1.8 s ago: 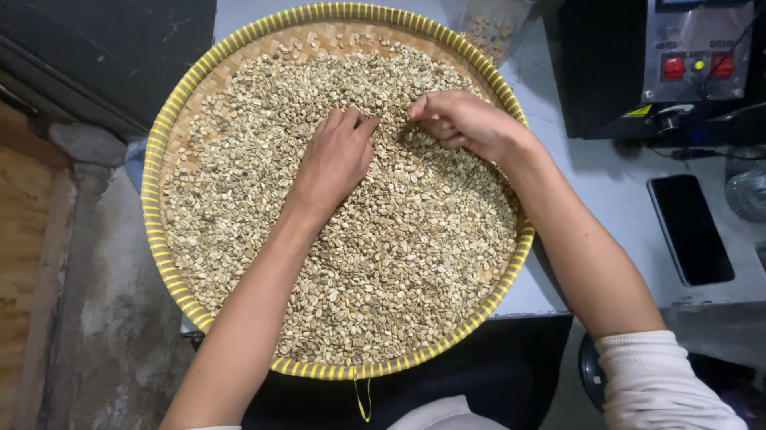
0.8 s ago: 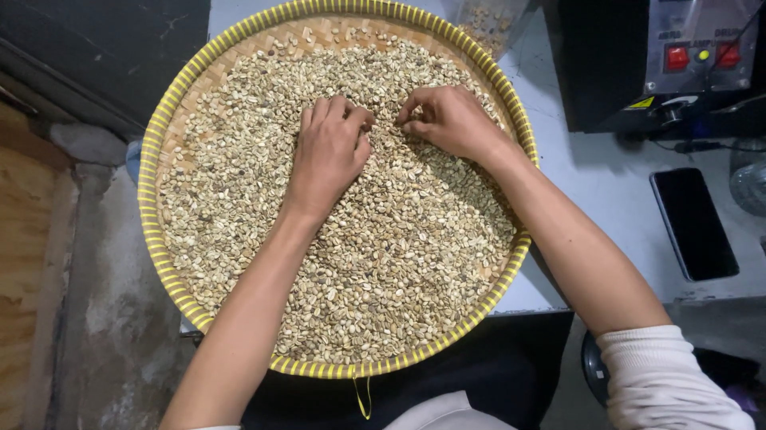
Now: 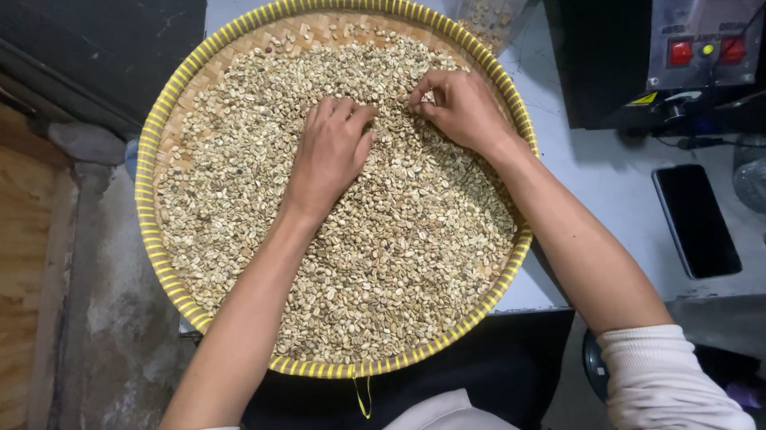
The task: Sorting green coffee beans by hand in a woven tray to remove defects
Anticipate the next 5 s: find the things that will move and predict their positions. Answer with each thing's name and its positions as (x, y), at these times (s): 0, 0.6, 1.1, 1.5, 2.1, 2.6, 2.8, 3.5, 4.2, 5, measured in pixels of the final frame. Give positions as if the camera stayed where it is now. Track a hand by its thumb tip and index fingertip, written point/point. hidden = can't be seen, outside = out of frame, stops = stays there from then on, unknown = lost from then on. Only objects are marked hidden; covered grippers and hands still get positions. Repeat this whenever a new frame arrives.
small handful of defective coffee beans: hidden hidden hidden hidden hidden hidden hidden (402, 139) (402, 175) hidden
left hand: (377, 137)/(372, 112) (359, 133)/(367, 116) (362, 134)/(359, 111) (357, 131)/(363, 106) (353, 134)/(369, 129) (378, 135)/(391, 122) (379, 141)/(394, 148) (321, 134)/(319, 148) (357, 184)/(354, 189) (366, 226)/(376, 214)
right hand: (419, 110)/(414, 107) (415, 119)/(404, 118) (417, 123)/(405, 118) (404, 129)/(390, 114) (411, 121)/(391, 113) (412, 117)/(400, 108) (413, 119)/(400, 107) (384, 164)/(386, 156) (385, 215)/(386, 207) (385, 142)/(412, 165)

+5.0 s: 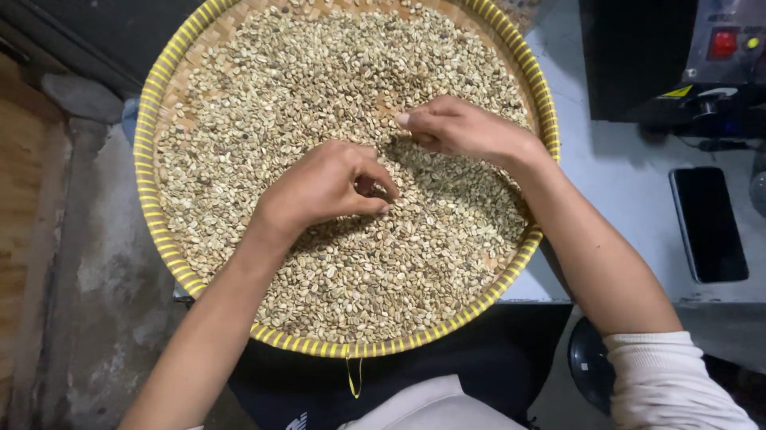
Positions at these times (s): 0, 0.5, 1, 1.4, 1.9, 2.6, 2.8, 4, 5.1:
small handful of defective coffee beans: hidden hidden hidden (444, 105) (439, 114) (433, 125) (433, 126) (430, 133) (449, 107)
left hand: (379, 205)/(391, 194) (385, 207)/(394, 198) (388, 151)/(389, 144) (389, 163)/(387, 154) (382, 208)/(387, 198) (391, 207)/(395, 209) (350, 147)/(354, 142) (362, 141)/(362, 142) (378, 156)/(355, 142)
right hand: (408, 117)/(434, 145) (405, 135)/(398, 155) (405, 146)/(400, 165) (435, 93)/(437, 114) (403, 151)/(428, 160) (413, 152)/(411, 155) (411, 181)/(408, 173) (406, 156)/(411, 166) (439, 87)/(440, 112)

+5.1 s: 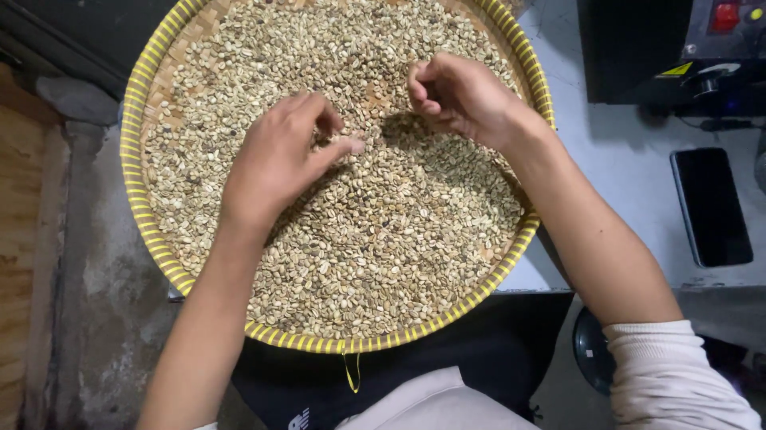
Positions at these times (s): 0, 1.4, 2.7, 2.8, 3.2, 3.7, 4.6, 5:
small handful of defective coffee beans: (433, 93) hidden hidden (423, 111) hidden hidden hidden hidden
left hand: (362, 147)/(339, 134) (346, 189)/(351, 181) (339, 125)/(341, 123) (339, 127)/(345, 127) (340, 149)/(339, 134) (347, 160)/(347, 149) (335, 156)/(341, 158) (341, 182)/(346, 173)
right hand: (422, 73)/(423, 99) (385, 162)/(381, 158) (397, 91)/(414, 125) (409, 93)/(413, 118) (396, 109)/(375, 118) (384, 152)/(378, 148) (390, 109)/(405, 140) (380, 115)/(412, 135)

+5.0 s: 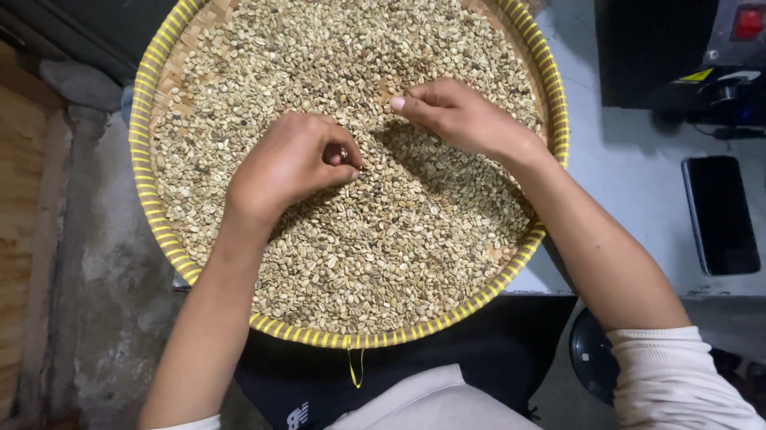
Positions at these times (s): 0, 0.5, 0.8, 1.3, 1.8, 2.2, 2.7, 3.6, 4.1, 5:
left hand: (354, 176)/(360, 167) (353, 165)/(364, 161) (367, 163)/(361, 170) (364, 138)/(365, 142) (389, 146)/(379, 134) (347, 139)/(340, 128) (355, 150)/(355, 147) (351, 190)/(357, 185) (372, 154)/(370, 156) (370, 179)/(365, 165)
right hand: (398, 109)/(429, 131) (397, 118)/(424, 135) (394, 120)/(426, 134) (391, 129)/(398, 148) (397, 138)/(394, 159) (413, 73)/(446, 111) (410, 135)/(420, 136) (386, 171)/(382, 156) (382, 165)/(385, 150) (393, 152)/(431, 146)

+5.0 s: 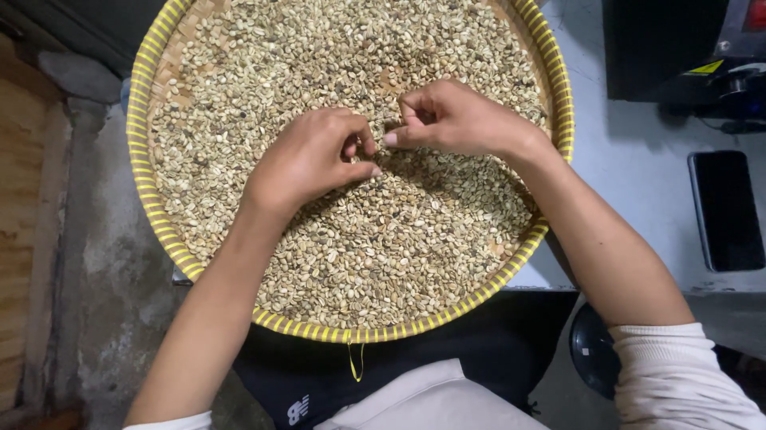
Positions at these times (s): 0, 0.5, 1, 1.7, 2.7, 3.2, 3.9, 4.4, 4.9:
left hand: (371, 173)/(366, 157) (370, 156)/(377, 142) (368, 182)/(366, 173) (367, 180)/(366, 177) (368, 149)/(364, 143) (360, 169)/(358, 160) (381, 194)/(382, 188) (388, 205)/(398, 197) (388, 137)/(389, 133)
right hand: (394, 144)/(433, 139) (408, 110)/(394, 126) (396, 179)/(395, 166) (402, 144)/(403, 161) (408, 139)/(407, 145) (405, 176)/(396, 162) (397, 144)/(396, 141) (413, 107)/(419, 128) (407, 116)/(411, 148)

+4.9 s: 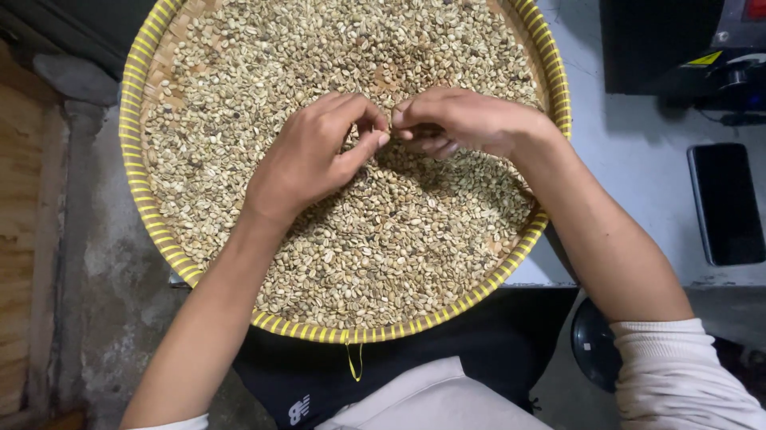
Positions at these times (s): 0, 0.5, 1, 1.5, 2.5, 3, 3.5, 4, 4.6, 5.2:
small handful of defective coffee beans: (419, 131) hidden hidden hidden hidden hidden hidden hidden (448, 79) hidden
left hand: (381, 136)/(382, 132) (375, 133)/(379, 125) (344, 137)/(337, 126) (358, 165)/(344, 146) (357, 146)/(359, 134) (360, 144)/(354, 128) (357, 146)/(353, 127) (359, 146)/(355, 125) (362, 143)/(353, 133) (376, 149)/(371, 128)
right hand: (400, 114)/(405, 146) (397, 125)/(401, 154) (403, 75)/(432, 109) (389, 159)/(395, 152) (406, 123)/(392, 123) (401, 126)/(388, 118) (409, 103)/(403, 99) (401, 121)/(395, 121) (429, 58)/(444, 82) (406, 84)/(404, 91)

